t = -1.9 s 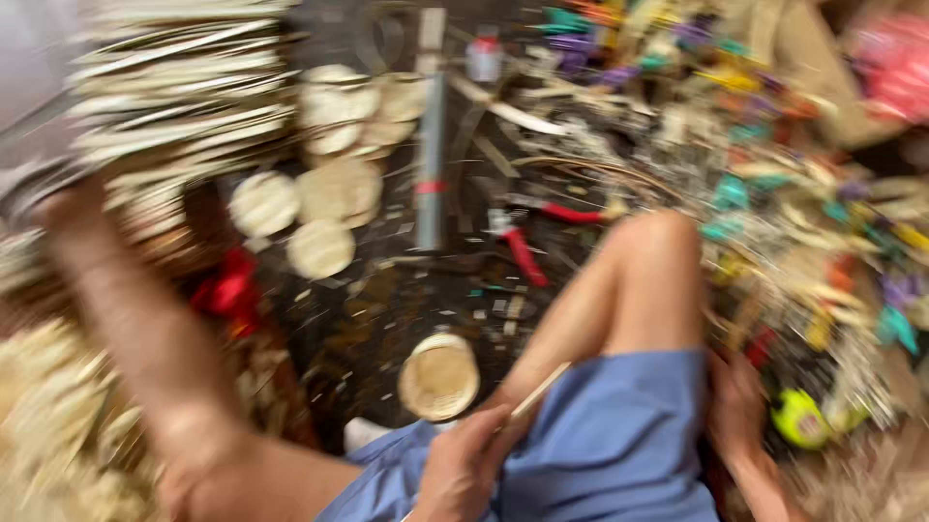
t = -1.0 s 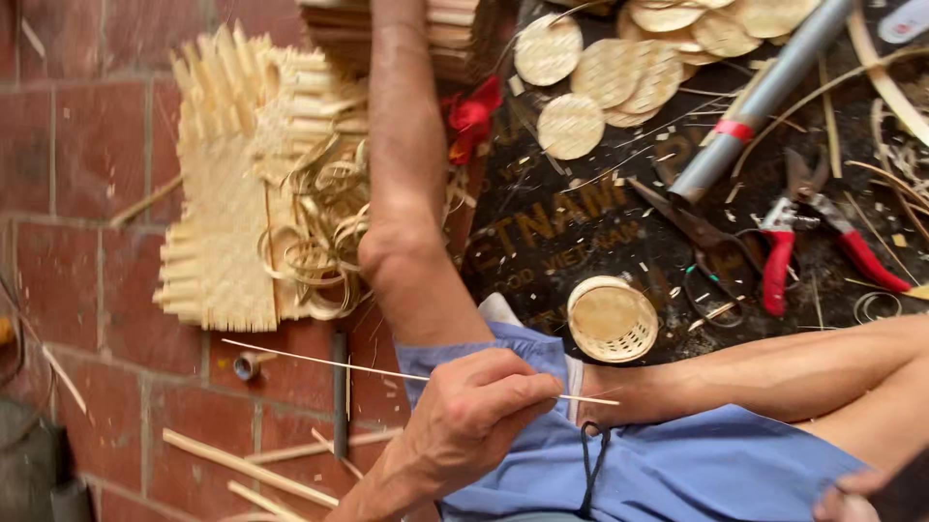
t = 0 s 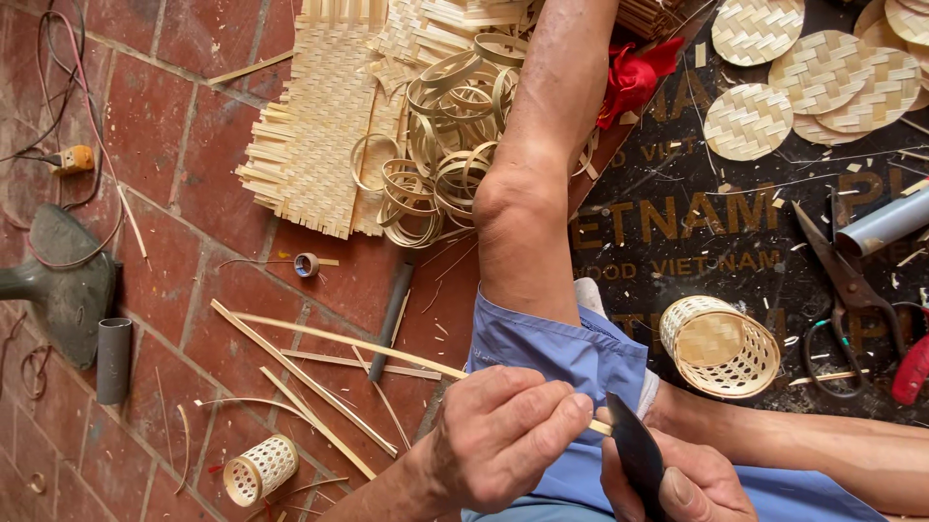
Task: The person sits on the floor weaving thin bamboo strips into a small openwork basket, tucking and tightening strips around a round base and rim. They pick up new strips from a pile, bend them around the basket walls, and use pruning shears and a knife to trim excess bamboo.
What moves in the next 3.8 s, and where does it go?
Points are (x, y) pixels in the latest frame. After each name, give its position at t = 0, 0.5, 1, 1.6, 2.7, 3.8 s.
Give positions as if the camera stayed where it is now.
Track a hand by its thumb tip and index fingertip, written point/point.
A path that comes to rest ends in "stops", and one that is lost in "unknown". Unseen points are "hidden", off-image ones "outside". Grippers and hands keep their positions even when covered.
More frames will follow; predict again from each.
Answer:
thin bamboo strip: (421, 362) (401, 350) (375, 335) (421, 393) (768, 350) (488, 199)
knife with dark blade and red handle: (639, 455) (622, 476) (628, 494) (589, 445) (601, 390) outside
left hand: (565, 423)/(579, 396) (549, 438)/(556, 413) (546, 439)/(559, 428) (545, 422)/(554, 407) (550, 357)/(554, 344) (447, 343)/(456, 349)
right hand: (682, 486)/(604, 429) (669, 502)/(596, 475) (672, 515)/(598, 477) (632, 465)/(580, 456) (650, 397)/(588, 377) outside

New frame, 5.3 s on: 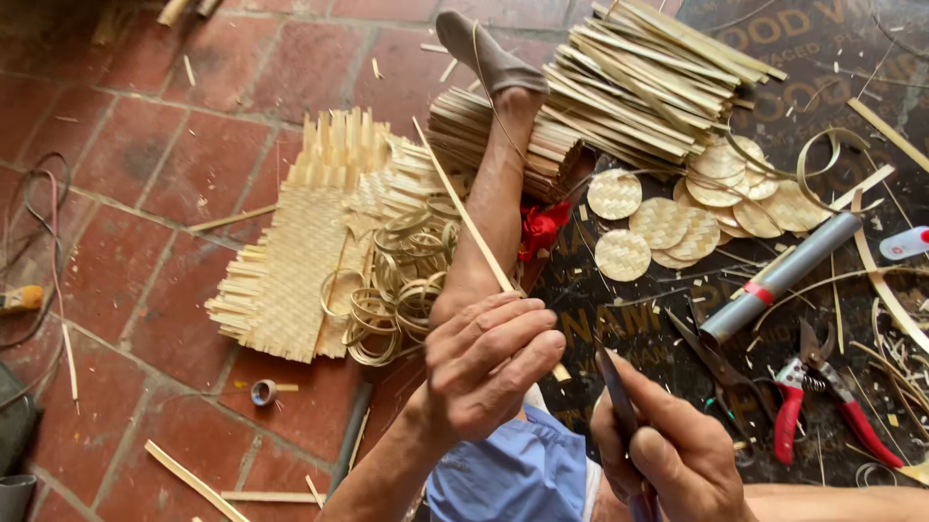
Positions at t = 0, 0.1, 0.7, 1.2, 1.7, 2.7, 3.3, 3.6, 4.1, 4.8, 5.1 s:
thin bamboo strip: (489, 255) (494, 260) (495, 267) (520, 292) (609, 356) (789, 311) (833, 241) (812, 229) (740, 204) (725, 225) (620, 265)
knife with dark blade and red handle: (630, 442) (634, 443) (627, 451) (672, 472) (710, 455) (733, 418) (698, 424) (706, 417) (643, 427) (637, 427) (611, 443)
left hand: (557, 350)/(557, 336) (567, 362)/(571, 349) (576, 376)/(580, 357) (591, 373)/(599, 356) (605, 351)/(612, 333) (610, 299)/(617, 284) (593, 317)/(595, 306) (554, 318)/(553, 305) (524, 330)/(521, 317) (508, 334)/(507, 325) (507, 335)/(505, 326)
right hand: (657, 438)/(617, 354) (664, 460)/(618, 378) (658, 474)/(616, 399) (672, 474)/(629, 403) (696, 439)/(643, 416) (800, 360)/(724, 379) (731, 354)/(646, 319) (718, 340)/(628, 297) (633, 338)/(574, 338) (621, 346)/(558, 319) (574, 350)/(530, 311)

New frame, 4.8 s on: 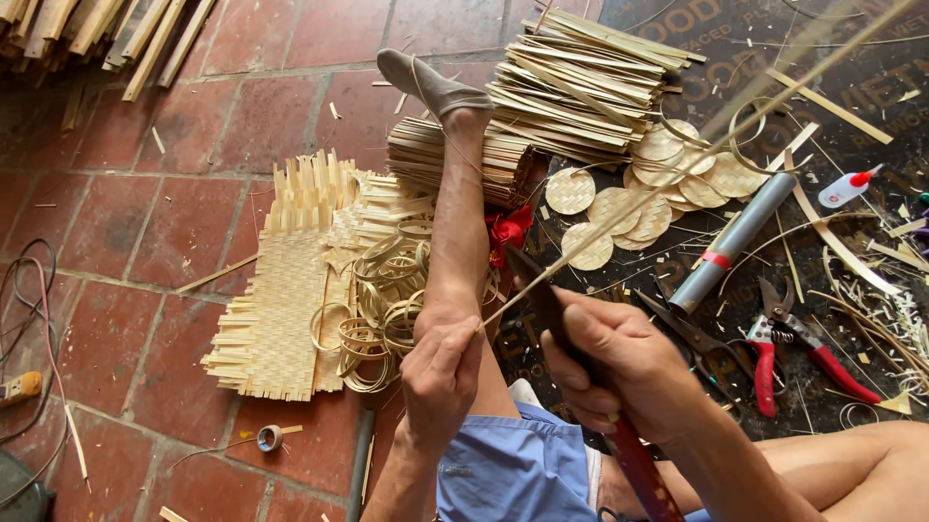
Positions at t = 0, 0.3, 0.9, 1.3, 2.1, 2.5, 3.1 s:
thin bamboo strip: (653, 191) (571, 245) (608, 170) (579, 172) (404, 199) (396, 280) (549, 326)
knife with dark blade and red handle: (592, 384) (575, 405) (573, 398) (573, 424) (601, 362) (730, 266) (704, 319)
left hand: (479, 328)/(475, 319) (479, 330)/(475, 321) (486, 337)/(482, 328) (491, 340)/(487, 330) (445, 280)/(444, 272) (413, 375)/(416, 362) (510, 386)/(520, 385)
right hand: (574, 315)/(520, 304) (536, 329)/(496, 302) (549, 325)/(506, 305) (533, 337)/(500, 310) (574, 298)/(580, 265) (714, 276)/(735, 243) (523, 480)/(500, 449)

